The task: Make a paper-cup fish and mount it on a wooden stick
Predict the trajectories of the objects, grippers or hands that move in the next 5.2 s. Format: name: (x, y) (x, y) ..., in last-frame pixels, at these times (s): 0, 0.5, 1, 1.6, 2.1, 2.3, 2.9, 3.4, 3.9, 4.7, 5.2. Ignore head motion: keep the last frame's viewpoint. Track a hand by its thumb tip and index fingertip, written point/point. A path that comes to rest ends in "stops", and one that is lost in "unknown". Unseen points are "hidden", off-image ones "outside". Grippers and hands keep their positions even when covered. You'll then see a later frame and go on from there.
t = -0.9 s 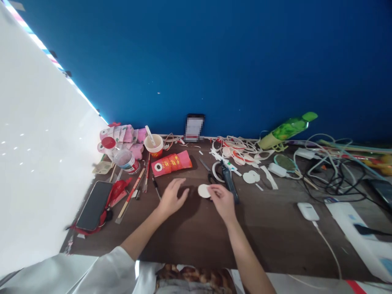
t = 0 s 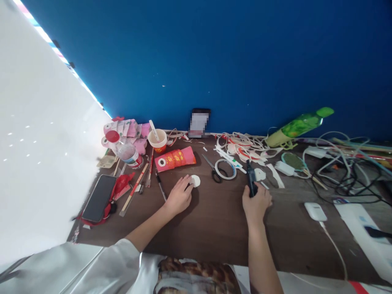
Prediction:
clear pen with black grip: (161, 186) (161, 186) (184, 185) (220, 185) (218, 185) (213, 181) (213, 183) stops
left hand: (189, 191)/(195, 185) (200, 197)/(199, 189) unknown
right hand: (247, 187)/(252, 182) (187, 182)/(184, 182) (182, 171)/(176, 168) (212, 175)/(209, 174) (197, 176)/(203, 184) (194, 176)/(202, 186) (193, 179)/(201, 188) (192, 180)/(199, 188) (192, 179)/(199, 188) (191, 178)/(196, 186) (194, 176)/(199, 186)

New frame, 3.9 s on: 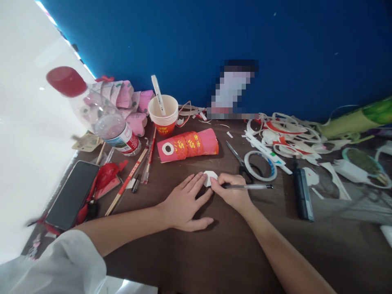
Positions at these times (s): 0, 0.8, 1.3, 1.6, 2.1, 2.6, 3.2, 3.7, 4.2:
clear pen with black grip: (245, 186) (243, 189) (247, 190) (246, 188) (247, 189) (250, 191) (253, 193) (263, 197) (249, 185)
right hand: (211, 177)/(221, 191) (210, 175)/(217, 188) (214, 173)/(222, 188) (213, 172)/(220, 186) (216, 170)/(221, 185) (220, 172)/(228, 188) (225, 173)/(233, 190) (231, 171)/(236, 190) (217, 169)/(222, 186)

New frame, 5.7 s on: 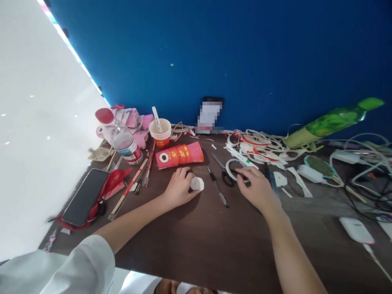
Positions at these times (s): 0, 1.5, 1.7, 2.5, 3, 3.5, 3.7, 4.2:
white paper disc: (197, 184) (201, 173) stops
black-handled scissors: (224, 170) (231, 182) (222, 187) (215, 186) stops
white tape roll: (236, 169) (245, 168) stops
left hand: (198, 192)/(194, 178) (203, 170)/(201, 168) (201, 168)/(199, 164) (203, 170)/(202, 163) (201, 170)/(201, 164) (201, 170)/(201, 161) stops
right hand: (241, 174)/(235, 169) (231, 182)/(228, 185) (228, 188)/(221, 201) (217, 187)/(211, 200) (215, 187)/(210, 200) (212, 188)/(212, 201) (212, 190)/(213, 201) (213, 193)/(217, 204)

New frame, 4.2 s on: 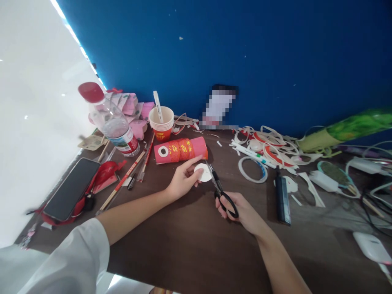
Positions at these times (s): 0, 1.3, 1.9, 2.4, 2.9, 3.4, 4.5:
left hand: (205, 169)/(204, 156) (207, 172)/(203, 161) (211, 178)/(201, 169) (213, 179)/(205, 178) (213, 179)/(206, 178) (213, 179)/(205, 178) (214, 181)/(208, 183)
right hand: (217, 196)/(219, 207) (220, 199)/(224, 211) (221, 199)/(222, 210) (220, 201)/(223, 211) (220, 200)/(226, 211) (220, 201)/(228, 212) (220, 207)/(228, 216)

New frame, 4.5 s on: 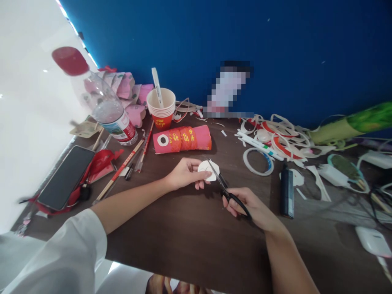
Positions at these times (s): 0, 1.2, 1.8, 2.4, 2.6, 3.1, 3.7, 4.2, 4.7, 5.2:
left hand: (218, 174)/(211, 175) (218, 174)/(208, 178) (215, 176)/(205, 180) (211, 177)/(204, 179) (211, 177)/(204, 179) (210, 177)/(203, 179) (209, 178)/(202, 180) (210, 175)/(203, 178) (211, 174)/(203, 177) (212, 179)/(204, 183)

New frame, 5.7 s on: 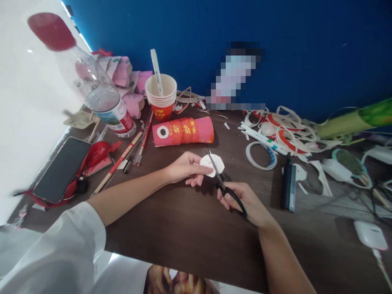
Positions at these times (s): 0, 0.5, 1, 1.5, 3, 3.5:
left hand: (216, 172)/(205, 177) (215, 171)/(205, 178) (218, 170)/(207, 183) (218, 169)/(214, 184) (218, 169)/(205, 184) (216, 169)/(203, 183)
right hand: (219, 193)/(227, 203) (220, 192)/(226, 202) (220, 191)/(220, 199) (220, 189)/(215, 198) (217, 190)/(218, 199) (216, 189)/(219, 200)

